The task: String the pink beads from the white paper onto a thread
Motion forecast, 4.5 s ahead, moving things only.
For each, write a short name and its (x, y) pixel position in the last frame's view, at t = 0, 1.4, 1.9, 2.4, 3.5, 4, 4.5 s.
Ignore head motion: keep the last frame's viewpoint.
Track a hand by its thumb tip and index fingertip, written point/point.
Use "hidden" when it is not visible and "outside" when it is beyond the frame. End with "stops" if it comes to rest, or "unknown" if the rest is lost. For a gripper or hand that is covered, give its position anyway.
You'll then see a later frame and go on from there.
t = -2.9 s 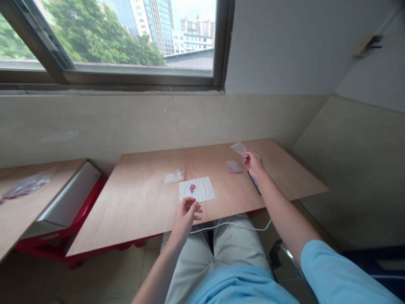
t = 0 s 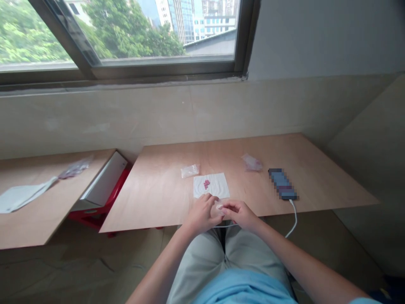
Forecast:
small clear zip bag: (218, 209) hidden (199, 193) (199, 189) stops
left hand: (220, 215)/(221, 205) (215, 223)/(221, 217) (202, 196)/(202, 192) (204, 190)/(203, 188) stops
right hand: (223, 210)/(219, 211) (217, 232)/(214, 228) (214, 191)/(208, 189) (211, 183)/(210, 183) (209, 188)/(208, 187) (206, 180)/(205, 182) (207, 187)/(207, 188)

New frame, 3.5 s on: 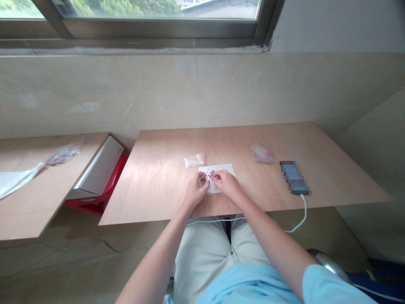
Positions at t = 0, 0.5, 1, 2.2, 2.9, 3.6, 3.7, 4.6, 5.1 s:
right hand: (216, 180)/(215, 178) (215, 172)/(213, 174) (214, 178)/(214, 179) (214, 172)/(213, 172) (216, 164)/(214, 165) (218, 173)/(215, 171) (216, 173)/(214, 172) (214, 173)/(213, 173) (211, 168)/(208, 168)

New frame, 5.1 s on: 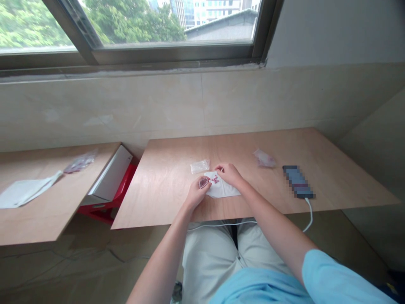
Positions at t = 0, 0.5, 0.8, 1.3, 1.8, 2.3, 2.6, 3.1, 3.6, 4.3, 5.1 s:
small clear zip bag: (204, 182) (203, 183) (204, 183) (214, 188) (238, 207) (236, 209) (233, 201) (234, 203) (237, 212) (238, 211) (237, 191)
left hand: (212, 184)/(211, 181) (211, 184)/(211, 182) (211, 184)/(211, 181) (210, 177)/(219, 172) (234, 189)/(244, 182) (233, 202)/(238, 200) (228, 198)/(227, 199) (231, 201)/(231, 201) (242, 214)/(243, 214) (240, 214)/(241, 217) (232, 205)/(232, 199)
right hand: (217, 173)/(213, 172) (218, 175)/(216, 176) (216, 167)/(214, 168) (229, 189)/(226, 189) (245, 210)/(243, 208) (248, 209)/(246, 208) (250, 203)/(250, 202) (246, 210)/(246, 206) (245, 212)/(243, 212) (247, 211)/(246, 212) (250, 199)/(247, 196)

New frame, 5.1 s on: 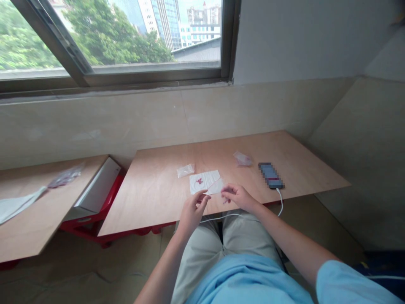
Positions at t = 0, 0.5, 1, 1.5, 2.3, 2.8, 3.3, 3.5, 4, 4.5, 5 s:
small clear zip bag: (216, 189) (243, 157) stops
small clear zip bag: hidden hidden (188, 169) (190, 167) (193, 180) (195, 189) (189, 189) stops
left hand: (208, 198)/(209, 194) (211, 203)/(213, 200) (190, 173)/(187, 164) (194, 171)/(192, 163) (216, 215)/(221, 209) (196, 190)/(197, 188) (193, 187)/(193, 186) stops
right hand: (224, 192)/(223, 191) (246, 152)/(248, 149) (231, 191)/(229, 188) (232, 191)/(229, 189) (218, 222)/(214, 220) (206, 189)/(198, 188) (201, 181)/(201, 181) (203, 171)/(202, 174) (202, 180)/(199, 179) (198, 178)/(197, 180) (201, 181)/(201, 182)

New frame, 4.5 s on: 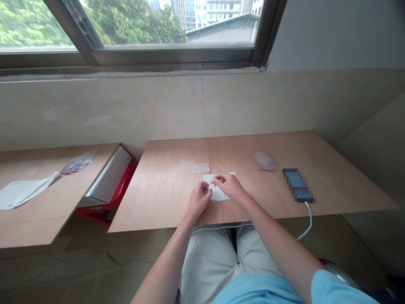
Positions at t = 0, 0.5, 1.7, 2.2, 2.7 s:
left hand: (210, 190)/(210, 188) (211, 190)/(210, 188) (211, 190)/(210, 188) (211, 190)/(210, 188) (216, 186)/(220, 183)
right hand: (216, 180)/(214, 182) (218, 183)/(218, 183) (215, 183)/(218, 185) (220, 175)/(218, 179) (233, 197)/(231, 200)

